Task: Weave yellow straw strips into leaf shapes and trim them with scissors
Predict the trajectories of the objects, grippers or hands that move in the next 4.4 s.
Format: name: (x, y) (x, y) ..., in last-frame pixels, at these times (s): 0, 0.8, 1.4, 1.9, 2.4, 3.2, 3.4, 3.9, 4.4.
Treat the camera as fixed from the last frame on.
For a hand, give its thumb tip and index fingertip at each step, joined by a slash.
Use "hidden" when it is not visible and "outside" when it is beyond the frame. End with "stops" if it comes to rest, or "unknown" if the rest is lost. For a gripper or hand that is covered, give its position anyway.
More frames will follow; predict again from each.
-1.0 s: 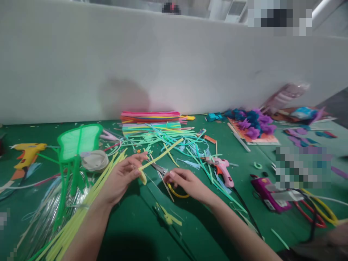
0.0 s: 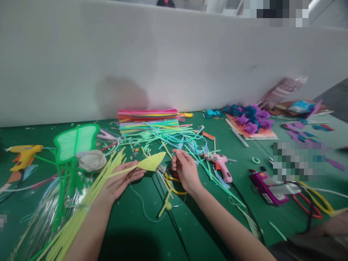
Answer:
yellow woven leaf with stem: (151, 162) (157, 167) (155, 166) (152, 167) (151, 166) (147, 166) (145, 165) (145, 168) (143, 161)
thin dark stick with knotted yellow strip: (167, 205) (160, 209) stops
left hand: (139, 164)/(140, 164) (144, 166)/(143, 173) (145, 172)/(145, 166) (151, 171)/(147, 169) (148, 167)/(145, 168) (145, 165)/(143, 168) (142, 166)/(141, 167) (141, 165)/(140, 169) (128, 162)/(129, 164)
right hand: (177, 151)/(174, 152) (175, 159)/(171, 160) (166, 160)/(169, 159) (161, 163)/(158, 162) (153, 167)/(149, 156) (140, 158)/(142, 163) (144, 166)/(141, 168) (147, 177)/(141, 174) (163, 159)/(160, 160)

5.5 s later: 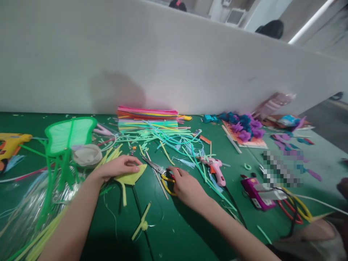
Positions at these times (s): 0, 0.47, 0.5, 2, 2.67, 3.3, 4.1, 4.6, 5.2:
scissors with red and yellow handles: (164, 173) (176, 174) (176, 174) (173, 173) (170, 170) (172, 171) (173, 171) (175, 168) (174, 166)
right hand: (178, 185)/(169, 171) (173, 194)/(176, 169) (173, 196)/(176, 170) (178, 174)/(176, 162) (177, 166)/(179, 166) (177, 170)/(178, 169) (174, 170)/(179, 168) (170, 184)/(178, 164) (170, 172)/(173, 165)

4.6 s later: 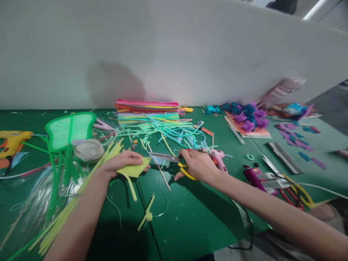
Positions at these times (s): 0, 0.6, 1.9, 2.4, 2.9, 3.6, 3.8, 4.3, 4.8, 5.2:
yellow woven leaf with stem: (135, 169) (132, 170) (137, 169) (138, 170) (139, 167) (140, 168) (140, 165) (124, 165) (125, 194) (124, 195)
scissors with red and yellow handles: (177, 160) (176, 158) (188, 160) (183, 158) (181, 159) (178, 162) (178, 161) (220, 143) (208, 157) (200, 161)
thin dark stick with knotted yellow strip: (148, 216) (148, 216) (148, 216) (148, 216) (148, 216) (148, 216) (151, 209) (163, 178) (160, 209) (160, 209)
left hand: (145, 162)/(147, 164) (144, 159)/(149, 159) (153, 159)/(150, 162) (155, 159)/(152, 162) (152, 152)/(153, 153) (156, 158)/(154, 160) (154, 154)/(151, 156) (127, 143)/(132, 146) (124, 162)/(132, 162) (124, 175)/(124, 175)
right hand: (173, 176)/(180, 156) (173, 164)/(175, 157) (198, 150)/(176, 166) (200, 148)/(172, 165) (189, 155)/(173, 164) (179, 160)/(170, 167) (181, 160)/(171, 167) (211, 145)/(207, 145) (203, 163)/(199, 158) (194, 167)/(192, 163)

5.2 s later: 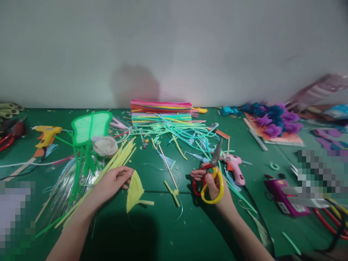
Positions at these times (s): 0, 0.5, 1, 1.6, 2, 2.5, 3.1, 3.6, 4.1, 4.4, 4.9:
yellow woven leaf with stem: (134, 191) (132, 181) (143, 171) (142, 171) (142, 169) (142, 168) (141, 169) (142, 170) stops
scissors with red and yellow handles: (213, 165) (196, 162) (185, 161) (184, 163) (184, 162) (183, 157) (179, 152) (178, 155) (183, 155) (185, 156) (185, 158)
left hand: (135, 172)/(135, 172) (139, 167)/(137, 158) (155, 162)/(158, 154) (154, 162)/(157, 154) (154, 162)/(157, 155) (153, 160)/(155, 154) (153, 160)/(155, 155) (154, 162)/(157, 158) stops
right hand: (206, 172)/(203, 167) (192, 173)/(194, 156) (194, 170)/(184, 156) (193, 170)/(186, 156) (193, 170)/(186, 156) (199, 157)/(183, 154) (187, 148)/(184, 146) (185, 151)/(186, 152) (190, 151)/(189, 150) (194, 150)/(194, 152) (192, 152)/(195, 154)

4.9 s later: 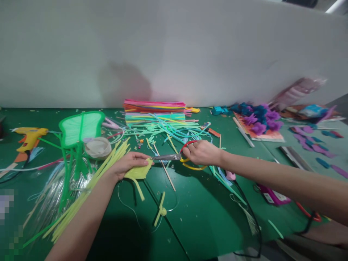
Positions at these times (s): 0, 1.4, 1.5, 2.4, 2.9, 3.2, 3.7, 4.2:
right hand: (187, 150)/(189, 153) (177, 159)/(181, 153) (177, 160)/(181, 153) (179, 162)/(186, 151) (181, 166)/(184, 156) (182, 167)/(184, 156) (179, 169)/(184, 158) (186, 161)/(186, 159)

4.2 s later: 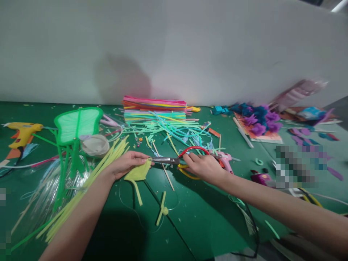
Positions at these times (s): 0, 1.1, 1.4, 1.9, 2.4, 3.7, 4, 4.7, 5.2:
yellow woven leaf with stem: (139, 172) (139, 172) (139, 174) (138, 173) (137, 174) (135, 178) (133, 182) (136, 182) (136, 182)
scissors with red and yellow handles: (176, 162) (178, 158) (178, 159) (177, 157) (175, 158) (186, 149) (185, 153) (179, 155) (173, 164)
left hand: (149, 162)/(151, 160) (150, 170)/(152, 164) (151, 168)/(151, 166) (153, 168)/(152, 165) (153, 169)/(151, 165) (151, 162)/(153, 166) (147, 166)/(150, 167) (150, 166)/(151, 162) (146, 166)/(149, 155)
right hand: (187, 161)/(187, 159) (185, 154)/(190, 155) (184, 155)/(187, 155) (178, 167)/(184, 152) (182, 153)/(183, 153) (180, 159)/(191, 155) (180, 161)/(190, 158) (171, 167)/(180, 170) (166, 158)/(167, 160)

